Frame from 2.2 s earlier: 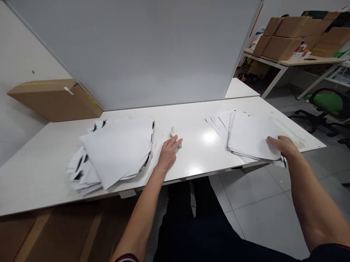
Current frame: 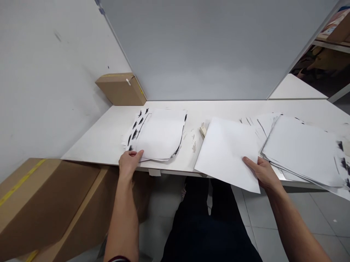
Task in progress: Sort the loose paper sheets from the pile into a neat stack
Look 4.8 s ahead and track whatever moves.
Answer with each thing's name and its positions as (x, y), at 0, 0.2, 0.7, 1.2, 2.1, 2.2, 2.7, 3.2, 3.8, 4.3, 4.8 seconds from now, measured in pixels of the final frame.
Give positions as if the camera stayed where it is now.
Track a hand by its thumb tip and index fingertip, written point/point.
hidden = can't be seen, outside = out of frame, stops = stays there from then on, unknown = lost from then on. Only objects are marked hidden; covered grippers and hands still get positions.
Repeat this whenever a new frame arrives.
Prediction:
blank white paper sheet: (229, 153) (229, 153) (230, 153) (229, 153) (229, 153) (229, 153) (229, 153) (230, 162) hidden hidden hidden
blank white paper sheet: (160, 135) (160, 135) (160, 134) (161, 134) (162, 134) (162, 134) (163, 134) (189, 134) (234, 157) (242, 133) (231, 122)
left hand: (142, 151)/(136, 153) (142, 151)/(135, 153) (135, 145)/(132, 152) (140, 144)/(138, 148) (146, 152)/(136, 139) (146, 153)/(136, 139) (144, 150)/(144, 141) (170, 146)/(175, 136) (206, 160)/(204, 151) (207, 122)/(199, 111) (202, 124)/(202, 116)
right hand: (243, 158)/(242, 158) (243, 158)/(243, 158) (244, 158)/(242, 158) (244, 158)/(243, 158) (244, 159)/(242, 158) (244, 159)/(242, 158) (244, 159)/(242, 158) (245, 160)/(241, 158) (251, 165)/(247, 160) (267, 151)/(260, 144) (259, 149)/(252, 140)

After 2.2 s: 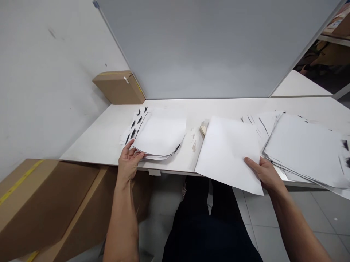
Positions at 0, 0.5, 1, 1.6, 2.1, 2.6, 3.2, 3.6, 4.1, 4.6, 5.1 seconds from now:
blank white paper sheet: (230, 153) (230, 153) (231, 162) hidden hidden hidden hidden hidden hidden hidden hidden
blank white paper sheet: (161, 134) (162, 133) (188, 134) (235, 157) (244, 133) (232, 121) (232, 127) (232, 134) (229, 136) (253, 191) (245, 181)
left hand: (145, 153)/(134, 139) (143, 150)/(143, 141) (169, 147)/(174, 136) (207, 160)/(204, 151) (207, 122)/(198, 110) (202, 125)/(202, 115) (203, 128)/(205, 124) (200, 126)/(198, 137) (194, 123)/(199, 130) (209, 151)/(207, 155) (202, 145)/(207, 137)
right hand: (245, 159)/(243, 158) (245, 159)/(243, 158) (247, 160)/(242, 158) (253, 165)/(248, 160) (270, 152)/(263, 145) (261, 150)/(254, 141) (254, 148)/(249, 139) (251, 150)/(244, 143) (259, 153)/(257, 160) (277, 188)/(274, 198) (267, 179)/(265, 190)

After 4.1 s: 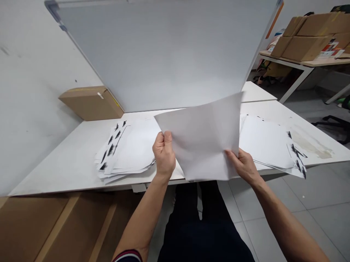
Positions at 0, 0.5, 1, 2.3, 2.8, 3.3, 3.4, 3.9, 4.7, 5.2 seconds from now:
blank white paper sheet: (203, 140) (232, 186) (224, 179) (263, 140) stops
blank white paper sheet: (136, 147) (136, 147) (136, 147) (136, 147) (136, 147) (127, 153) (129, 152) (163, 145) (201, 155) hidden
blank white paper sheet: hidden hidden hidden hidden hidden hidden hidden (136, 146) (148, 144) (202, 161)
left hand: (168, 132)/(174, 137) (190, 156)/(189, 160) (183, 151)/(187, 143) unknown
right hand: (228, 151)/(228, 157) (247, 178)/(247, 188) (239, 172)/(240, 183) (285, 140)/(292, 140) (191, 153)/(189, 149) (158, 155)/(158, 158) (163, 152)/(163, 153) (198, 144)/(199, 145) (223, 171)/(220, 163) (227, 171)/(225, 166)

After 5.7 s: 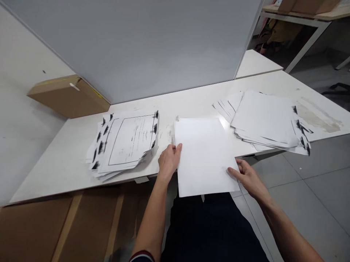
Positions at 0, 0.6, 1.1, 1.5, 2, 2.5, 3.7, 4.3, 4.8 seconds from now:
blank white paper sheet: (205, 155) (196, 110) (190, 120) (189, 118) (221, 179) (223, 175) (232, 155) (270, 117) (267, 120)
left hand: (180, 145)/(176, 151) (163, 127)/(161, 132) (158, 130)/(159, 131) unknown
right hand: (229, 168)/(229, 161) (226, 134)/(225, 128) (215, 130)/(211, 123) (216, 132)/(212, 132) (232, 169)/(231, 176) (233, 164)/(229, 169) (245, 151)/(244, 156) (284, 119)/(291, 123) (243, 127)/(245, 120)

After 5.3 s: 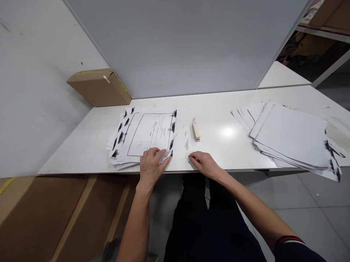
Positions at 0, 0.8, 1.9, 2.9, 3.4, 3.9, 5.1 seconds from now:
printed sheet with black border: (150, 134) (192, 147) (216, 146) hidden hidden hidden hidden
printed sheet with black border: hidden (149, 135) (151, 134) (219, 152) (229, 159) (236, 157) (238, 147)
left hand: (168, 157)/(165, 150) (192, 176)/(194, 174) (168, 156)/(169, 153) (244, 186)/(244, 185) (205, 161)/(206, 152) (204, 143)/(197, 130) (193, 135)/(191, 132)
right hand: (191, 158)/(187, 159) (210, 152)/(209, 154) (235, 154)/(244, 161) (241, 161)/(251, 170) (247, 169)/(245, 168) (284, 160)/(272, 154) (282, 146)/(275, 149)

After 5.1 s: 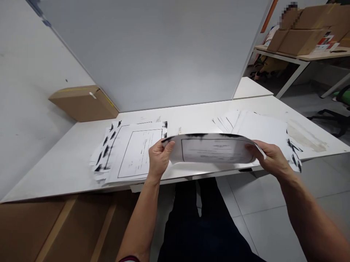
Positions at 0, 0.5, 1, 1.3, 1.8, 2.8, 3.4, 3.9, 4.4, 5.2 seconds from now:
printed sheet with black border: (212, 149) (213, 178) (218, 193) (216, 187) (220, 181) (217, 179) (216, 176) (237, 153) (262, 141) (262, 141)
printed sheet with black border: (139, 152) (139, 152) (139, 152) (139, 152) (139, 152) (139, 152) (139, 152) (139, 152) (139, 152) (163, 151)
left hand: (175, 143)/(174, 141) (191, 176)/(199, 182) (193, 182)/(195, 191) (192, 181)/(193, 191) (191, 170)/(191, 177) (185, 161)/(185, 168) (178, 147)/(181, 140) (182, 159)/(185, 148) (147, 171)/(148, 167) (168, 189)/(171, 184)
right hand: (248, 146)/(245, 149) (239, 182)/(235, 181) (234, 174)/(232, 179) (228, 170)/(243, 177) (231, 163)/(245, 169) (227, 157)/(229, 159) (226, 155)/(231, 160) (251, 140)/(253, 144) (274, 125)/(268, 128) (180, 156)/(184, 160)

